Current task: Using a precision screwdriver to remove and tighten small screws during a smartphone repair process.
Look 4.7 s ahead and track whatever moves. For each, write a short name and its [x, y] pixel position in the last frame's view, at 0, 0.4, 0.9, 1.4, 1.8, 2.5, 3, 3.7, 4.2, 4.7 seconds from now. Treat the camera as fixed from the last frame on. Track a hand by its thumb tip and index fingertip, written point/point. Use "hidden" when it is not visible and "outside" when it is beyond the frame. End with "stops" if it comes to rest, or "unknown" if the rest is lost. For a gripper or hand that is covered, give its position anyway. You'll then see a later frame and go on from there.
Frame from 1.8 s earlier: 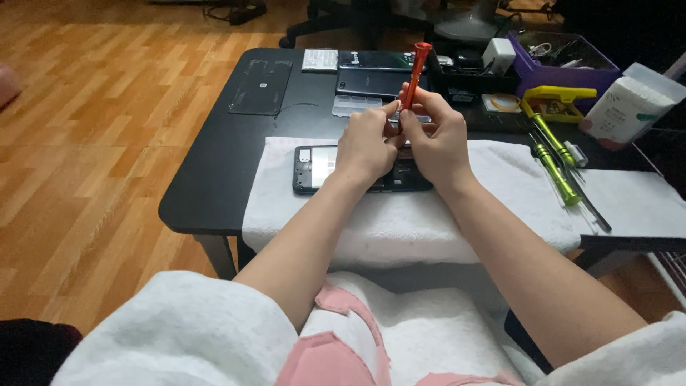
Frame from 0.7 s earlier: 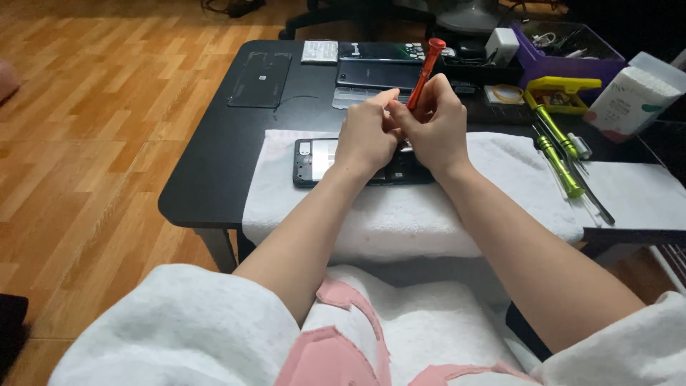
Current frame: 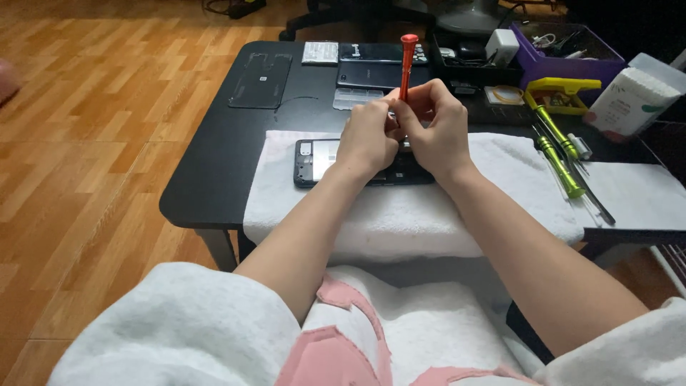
red precision screwdriver: [404, 86] [413, 88] [413, 83] [411, 84] [418, 84] [405, 91] [416, 87] [414, 92] [411, 85] [403, 86]
left hand: [400, 134]/[398, 96] [404, 137]/[395, 94] [403, 133]/[399, 91] [405, 130]/[399, 101] [403, 131]/[400, 102] [398, 133]/[399, 113] [400, 133]/[403, 121] [397, 135]/[401, 125] [397, 127]/[399, 134] [399, 134]/[398, 129]
right hand: [393, 101]/[399, 94] [394, 99]/[411, 102] [405, 98]/[406, 74] [391, 94]/[399, 97] [392, 92]/[407, 99] [405, 100]/[398, 82] [400, 99]/[412, 100] [400, 101]/[398, 99] [409, 99]/[402, 76] [399, 98]/[394, 93]

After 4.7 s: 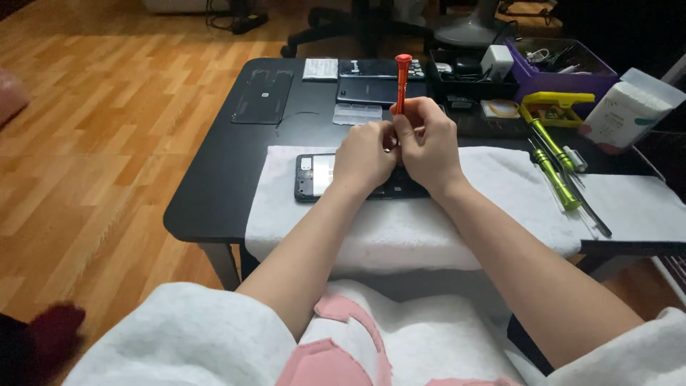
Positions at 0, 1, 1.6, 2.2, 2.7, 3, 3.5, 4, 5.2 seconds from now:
red precision screwdriver: [401, 103] [402, 109] [408, 108] [403, 106] [403, 102] [416, 103] [405, 101] [404, 102] [442, 113]
left hand: [398, 148]/[397, 143] [399, 146]/[400, 149] [399, 148]/[401, 149] [393, 147]/[397, 148] [397, 143]/[400, 121] [394, 146]/[406, 128] [391, 141]/[397, 144] [395, 151]/[402, 130] [386, 147]/[396, 145]
right hand: [397, 114]/[392, 110] [384, 118]/[401, 124] [390, 118]/[407, 123] [396, 117]/[392, 111] [383, 107]/[398, 114] [394, 105]/[417, 126] [401, 108]/[393, 105] [388, 108]/[399, 114] [431, 111]/[425, 110]

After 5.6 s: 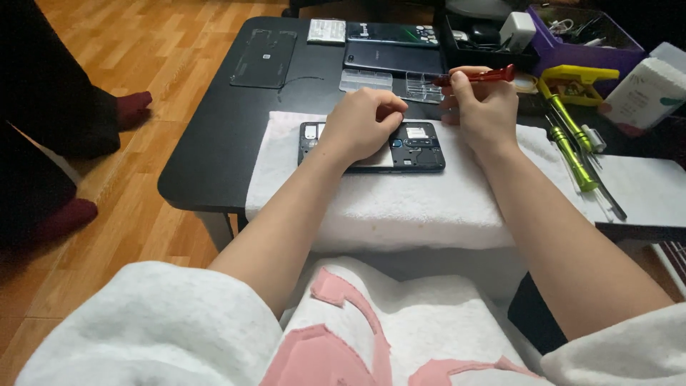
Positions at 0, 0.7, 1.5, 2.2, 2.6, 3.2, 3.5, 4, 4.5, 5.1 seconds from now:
red precision screwdriver: [465, 79] [452, 84] [387, 123] [394, 113] [403, 111] [409, 111] [414, 111] [417, 110] stops
left hand: [396, 114]/[407, 113] [397, 105]/[404, 95] [360, 60]/[352, 46] [370, 48]/[377, 50] [373, 51]/[377, 52] [374, 52]/[377, 52] [380, 55]/[376, 54] [391, 56]/[388, 54] [393, 52]/[401, 62] [402, 65]/[410, 76]
right hand: [456, 74]/[449, 76] [445, 77]/[435, 84] [379, 125]/[382, 114] [388, 117]/[390, 105] [390, 115]/[398, 101] [395, 113]/[404, 100] [398, 111]/[409, 100] [400, 108]/[413, 97] stops

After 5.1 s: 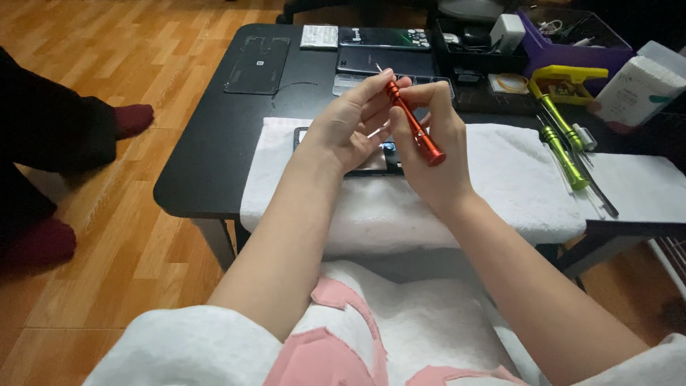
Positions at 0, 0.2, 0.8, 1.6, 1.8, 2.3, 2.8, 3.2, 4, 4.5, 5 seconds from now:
red precision screwdriver: [408, 114] [427, 108] [483, 102] [456, 106] [452, 107] [451, 105] [442, 108] [443, 105] [429, 104] [420, 110] [430, 105]
left hand: [392, 72]/[399, 82] [373, 87]/[378, 100] [363, 125]/[374, 131] [364, 124]/[375, 132] [364, 124]/[375, 131] [364, 124]/[375, 132] [364, 124]/[374, 133] [395, 150]/[414, 117] [431, 156]/[428, 96] [412, 157]/[422, 99] [419, 156]/[424, 106]
right hand: [393, 112]/[404, 101] [413, 102]/[419, 97] [475, 94]/[466, 109] [441, 110]/[436, 120] [438, 111]/[431, 123] [432, 114]/[428, 125] [422, 121]/[422, 125] [408, 121]/[427, 127] [419, 114]/[414, 98] [391, 121]/[422, 128] [428, 123]/[407, 104]

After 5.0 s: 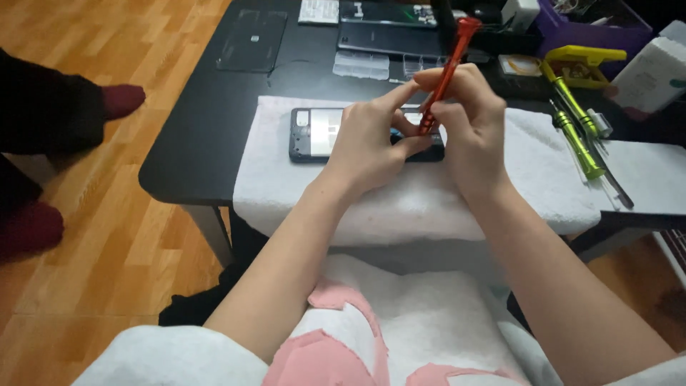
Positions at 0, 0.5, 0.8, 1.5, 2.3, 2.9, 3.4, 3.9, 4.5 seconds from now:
left hand: [427, 143]/[434, 87] [428, 137]/[443, 88] [426, 142]/[431, 83] [415, 138]/[432, 65] [431, 148]/[441, 98] [428, 150]/[433, 134] [422, 142]/[441, 125] [420, 141]/[435, 128] [429, 143]/[433, 132]
right hand: [439, 105]/[416, 84] [427, 102]/[435, 107] [424, 96]/[452, 113] [422, 87]/[443, 105] [434, 94]/[419, 84] [411, 97]/[433, 107] [431, 100]/[414, 76] [412, 98]/[428, 107] [423, 90]/[446, 119]

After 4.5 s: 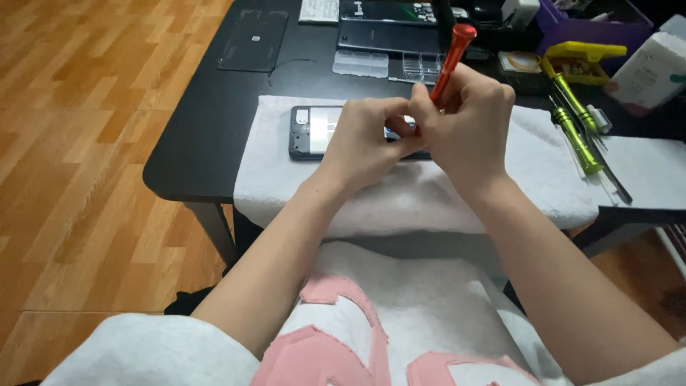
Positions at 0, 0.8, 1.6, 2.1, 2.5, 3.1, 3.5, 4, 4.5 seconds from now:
red precision screwdriver: [438, 88] [449, 85] [452, 58] [443, 67] [468, 65] [457, 96] [455, 98] stops
left hand: [426, 139]/[430, 128] [422, 141]/[438, 112] [362, 106]/[371, 103] [362, 105]/[371, 106] [360, 105]/[370, 102] [379, 117]/[382, 117] stops
right hand: [419, 87]/[443, 115] [423, 99]/[442, 98] [431, 58]/[436, 55] [425, 68]/[428, 63] [452, 59]/[458, 58] [436, 91]/[444, 97] [435, 92]/[442, 98] [434, 93]/[441, 99] [430, 91]/[437, 97]

